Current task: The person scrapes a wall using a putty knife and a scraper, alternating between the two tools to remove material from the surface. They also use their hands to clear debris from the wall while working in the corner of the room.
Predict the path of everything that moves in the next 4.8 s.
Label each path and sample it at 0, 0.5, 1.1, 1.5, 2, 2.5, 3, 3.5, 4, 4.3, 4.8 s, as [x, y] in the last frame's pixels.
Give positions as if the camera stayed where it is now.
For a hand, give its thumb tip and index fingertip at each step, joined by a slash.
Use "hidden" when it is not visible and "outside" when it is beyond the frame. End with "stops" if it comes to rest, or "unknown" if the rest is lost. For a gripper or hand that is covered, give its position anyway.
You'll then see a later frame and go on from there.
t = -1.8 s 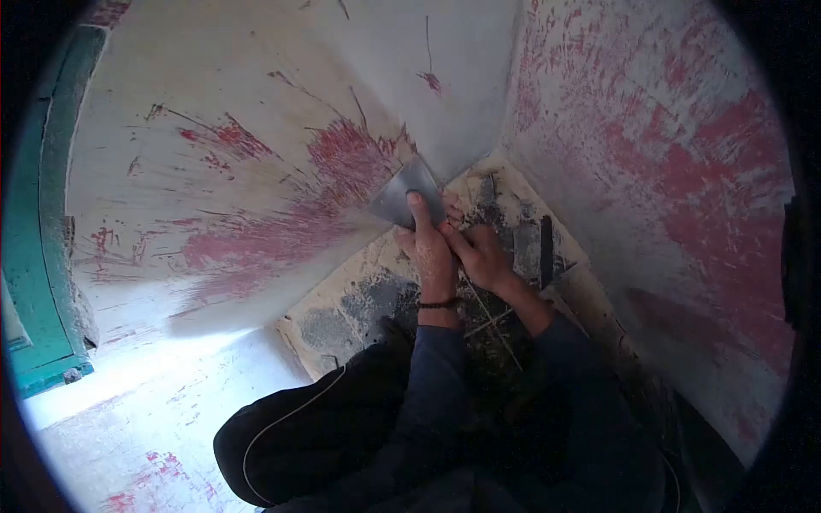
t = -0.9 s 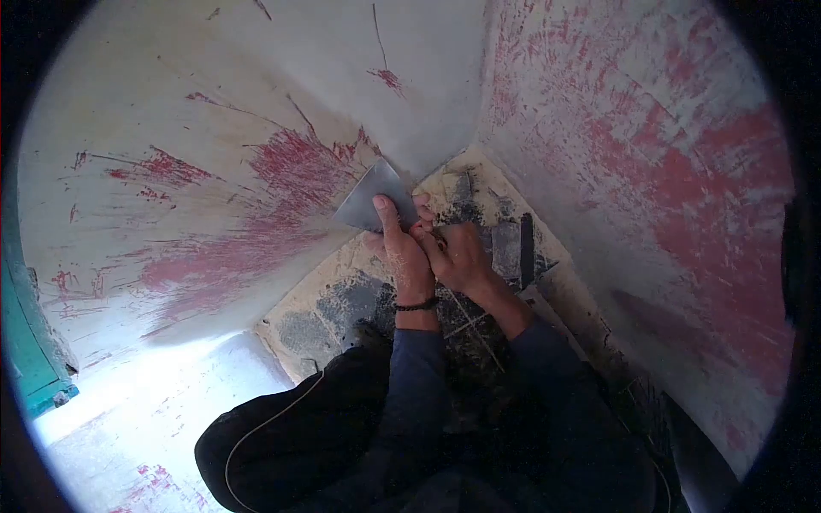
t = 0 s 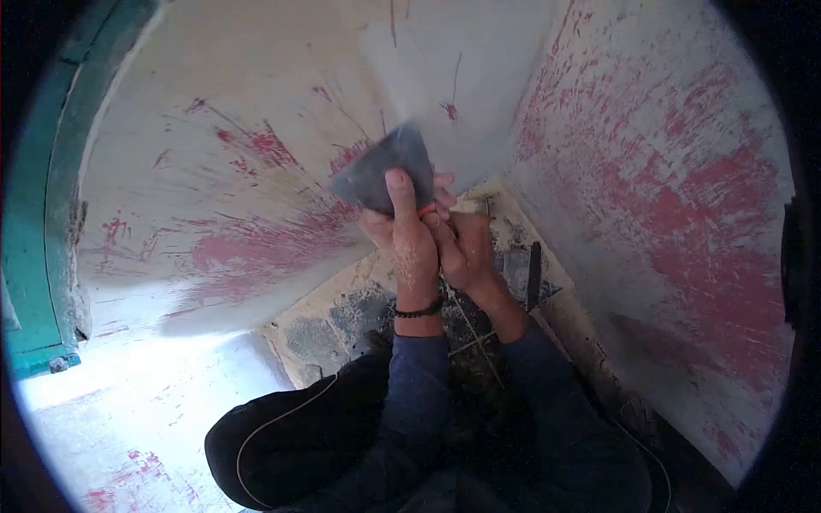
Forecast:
wide metal putty knife with dark handle: [413, 180] [431, 207] [428, 212] [430, 213] [426, 192] [429, 199] [428, 204] [426, 204] [425, 209] [425, 201] [430, 210]
left hand: [394, 166]/[425, 172] [416, 196]/[436, 197] [411, 204]/[437, 204] [414, 206]/[434, 202] [410, 184]/[439, 183] [414, 191]/[438, 188] [408, 195]/[438, 185] [409, 196]/[434, 191] [412, 201]/[432, 197] [411, 192]/[437, 194] [414, 199]/[437, 196]
right hand: [428, 214]/[423, 222] [443, 234]/[446, 247] [446, 235]/[445, 244] [448, 236]/[450, 256] [447, 220]/[452, 248] [451, 226]/[453, 243] [452, 229]/[458, 239] [445, 233]/[454, 254] [441, 236]/[450, 261] stops

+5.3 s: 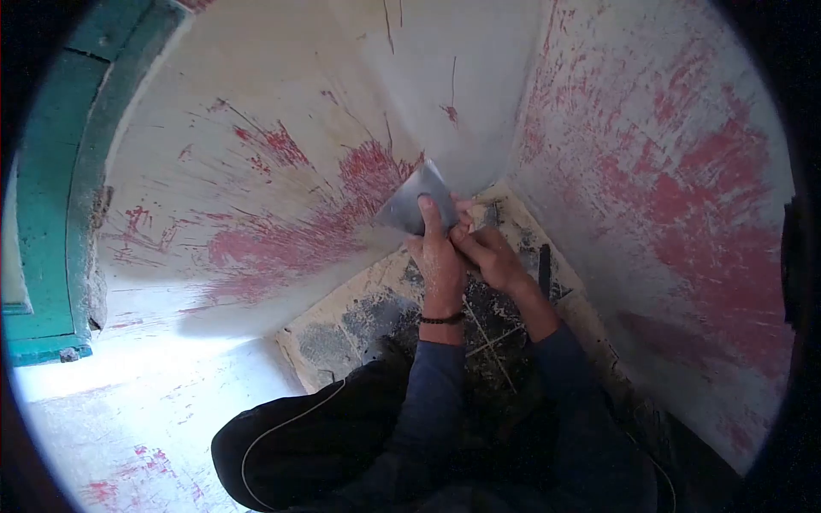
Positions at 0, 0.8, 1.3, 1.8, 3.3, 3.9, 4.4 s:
wide metal putty knife with dark handle: [437, 205] [439, 203] [438, 191] [437, 188] [473, 150] [485, 149] [469, 154]
left hand: [425, 194]/[443, 191] [426, 194]/[448, 193] [424, 181]/[447, 180] [423, 177]/[447, 173] [453, 182]/[471, 156] [439, 272]/[406, 260] [403, 285]/[375, 274]
right hand: [455, 228]/[464, 258] [459, 226]/[465, 258] [456, 219]/[456, 244] [455, 212]/[459, 242] [563, 140]/[553, 170] [572, 129]/[544, 177] [518, 137]/[495, 174]

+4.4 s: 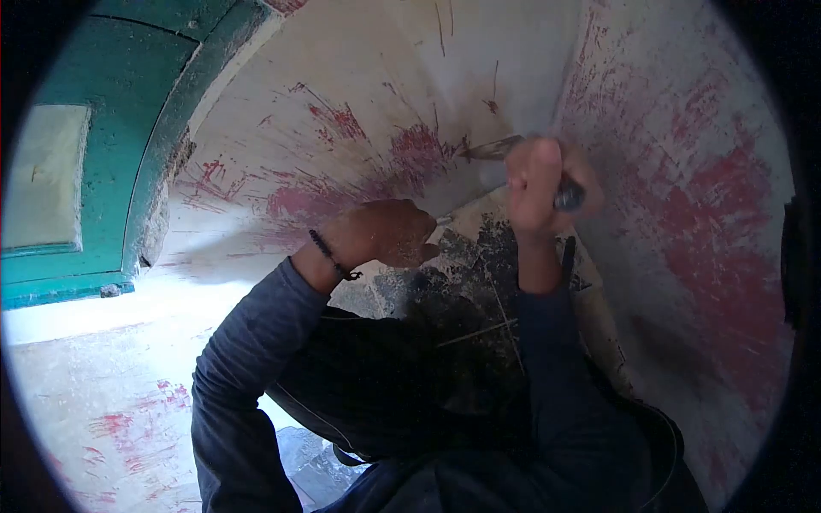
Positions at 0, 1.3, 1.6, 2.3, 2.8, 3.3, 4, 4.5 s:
left hand: [434, 253]/[411, 240] [439, 240]/[433, 222] [443, 242]/[439, 222] [443, 285]/[443, 245] [447, 278]/[444, 244] [450, 276]/[447, 240] [444, 282]/[443, 248] [444, 281]/[444, 247]
right hand: [543, 140]/[522, 168] [571, 179]/[544, 200] [540, 166]/[525, 179] [550, 161]/[536, 184] [549, 160]/[539, 179] [564, 158]/[549, 183] [536, 148]/[525, 168] [535, 171]/[521, 186]

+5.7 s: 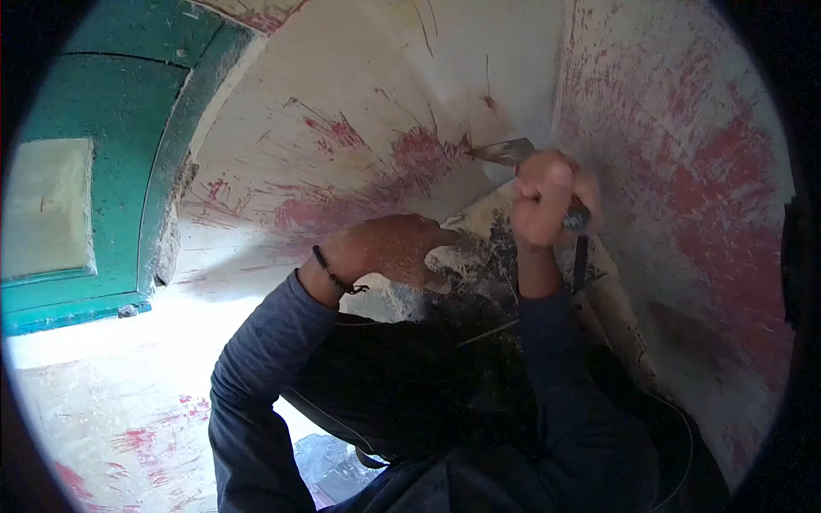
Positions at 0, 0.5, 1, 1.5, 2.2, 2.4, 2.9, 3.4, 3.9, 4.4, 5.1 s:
left hand: [444, 288]/[461, 241] [445, 293]/[461, 242] [447, 297]/[465, 246] [445, 298]/[462, 249] [443, 300]/[458, 250] [443, 297]/[457, 248] [448, 301]/[461, 252] [446, 299]/[459, 250] [445, 296]/[458, 248] [448, 297]/[461, 248] [449, 303]/[463, 254]
right hand: [550, 160]/[535, 183] [570, 155]/[552, 173] [600, 160]/[577, 180] [553, 148]/[533, 172] [541, 167]/[521, 190] [552, 171]/[526, 193] [564, 165]/[551, 173] [552, 150]/[537, 170] [566, 173]/[541, 191] [536, 153]/[519, 170] [552, 151]/[535, 167]

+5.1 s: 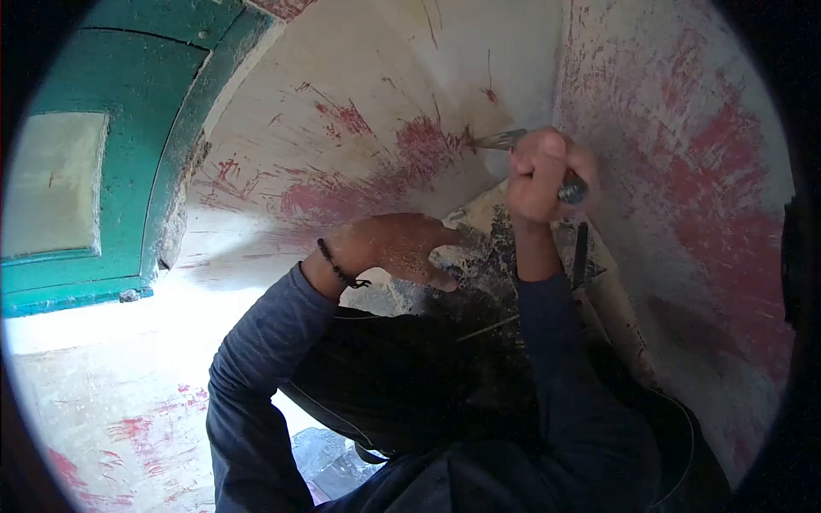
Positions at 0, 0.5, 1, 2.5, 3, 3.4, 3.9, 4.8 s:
wide metal putty knife with dark handle: [505, 141] [501, 145] [510, 142] [485, 152] stops
right hand: [551, 138]/[535, 154] [543, 143]/[528, 158] [569, 153]/[554, 176] [507, 156]/[501, 170] [517, 154]/[507, 170] [509, 159]/[503, 176] [514, 161]/[502, 174] [506, 167]/[508, 189]

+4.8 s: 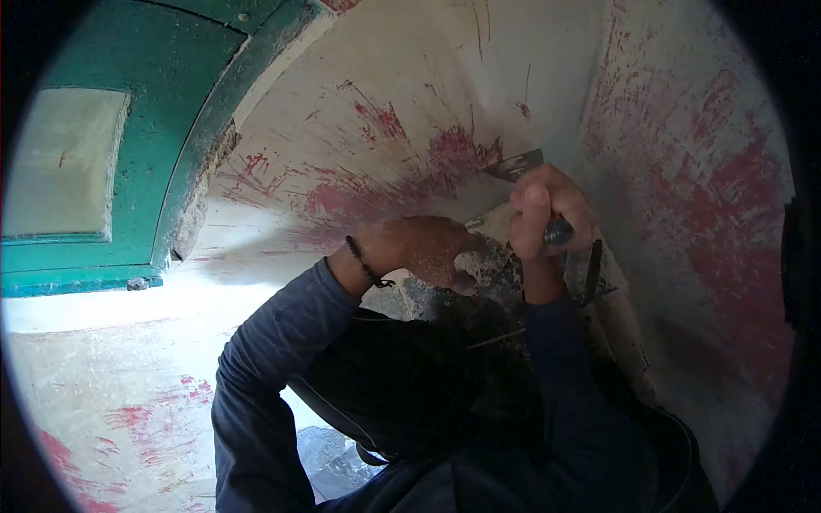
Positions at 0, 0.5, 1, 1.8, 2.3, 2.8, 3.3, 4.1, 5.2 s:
right hand: [538, 183]/[537, 205] [543, 205]/[536, 215] [547, 199]/[537, 212] [555, 193]/[545, 197] [565, 203]/[558, 207] [563, 184]/[546, 200] [545, 175]/[539, 192] [541, 168]/[536, 191] [558, 178]/[547, 197]

